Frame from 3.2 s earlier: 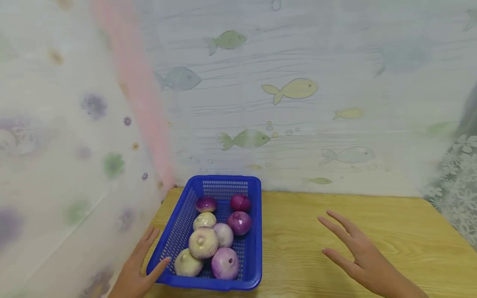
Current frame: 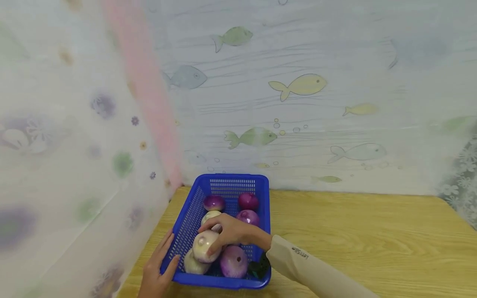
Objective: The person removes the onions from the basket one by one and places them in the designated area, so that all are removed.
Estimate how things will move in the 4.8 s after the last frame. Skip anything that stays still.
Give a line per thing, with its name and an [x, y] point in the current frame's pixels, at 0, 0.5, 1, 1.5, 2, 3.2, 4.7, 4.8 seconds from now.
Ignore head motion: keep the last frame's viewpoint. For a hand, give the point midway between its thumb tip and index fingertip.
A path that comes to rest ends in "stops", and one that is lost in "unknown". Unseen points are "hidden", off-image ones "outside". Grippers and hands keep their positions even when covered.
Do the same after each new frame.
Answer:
white onion with purple tinge: [207, 246] [216, 232] [232, 220] [248, 212] [266, 201] [288, 195] [284, 199] [284, 199]
right hand: [201, 242] [212, 228] [228, 218] [244, 208] [263, 199] [285, 193] stops

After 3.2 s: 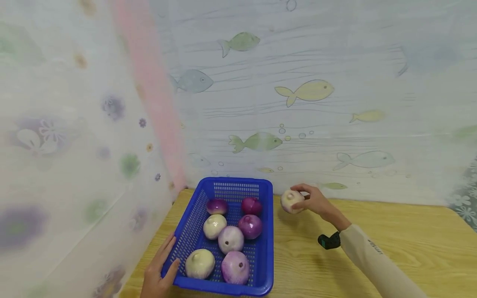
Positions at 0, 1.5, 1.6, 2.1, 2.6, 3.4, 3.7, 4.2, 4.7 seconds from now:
right hand: [289, 198] [289, 202] [290, 202] [291, 198] [283, 198] [256, 207] [242, 216] [221, 235] [207, 248]

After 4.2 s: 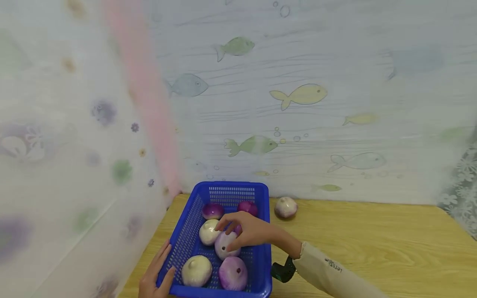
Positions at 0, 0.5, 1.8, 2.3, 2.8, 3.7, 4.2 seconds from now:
large cream-white onion: [197, 272] [197, 272] [195, 271] [195, 271] [197, 267] [213, 249] [230, 239]
right hand: [219, 240] [204, 254] [192, 270] [190, 271] [192, 265] [209, 246] [226, 237]

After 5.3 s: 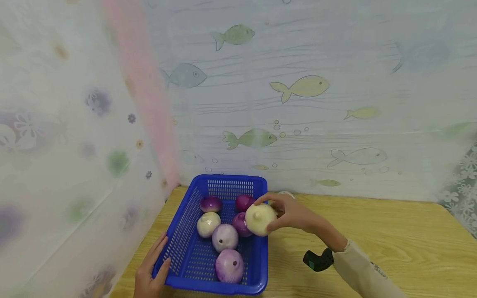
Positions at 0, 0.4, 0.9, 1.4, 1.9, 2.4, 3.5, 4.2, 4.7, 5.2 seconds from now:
large cream-white onion: [261, 219] [272, 213] [289, 207] [302, 205] [310, 206] [312, 205] [317, 204] stops
right hand: [258, 218] [270, 212] [286, 206] [300, 203] [307, 203] [309, 202] [307, 195] [286, 201] [268, 212] [251, 223]

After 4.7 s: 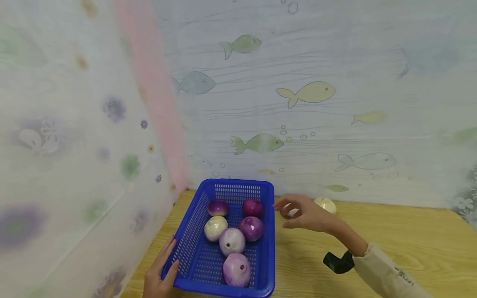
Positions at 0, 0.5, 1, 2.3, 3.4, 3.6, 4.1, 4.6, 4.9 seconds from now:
pinkish-purple onion: [236, 270] [236, 270] [236, 270] [229, 270] [218, 267] [216, 268] [216, 265] [222, 256] [230, 248]
right hand: [275, 216] [257, 226] [242, 239] [226, 263] [214, 266] [213, 265] [212, 262] [219, 252] [225, 246]

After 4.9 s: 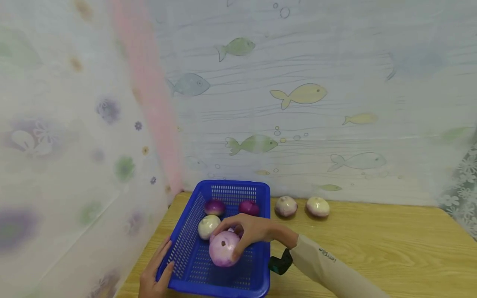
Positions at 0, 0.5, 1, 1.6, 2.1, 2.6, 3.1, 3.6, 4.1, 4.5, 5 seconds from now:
pinkish-purple onion: [225, 248] [237, 240] [254, 229] [278, 225] [299, 221] [317, 217] [328, 214] [341, 212] [345, 213] [346, 213] [349, 210]
right hand: [221, 246] [234, 238] [252, 228] [276, 224] [297, 218] [314, 214] [325, 212] [338, 209] [343, 211] [342, 213] [346, 210]

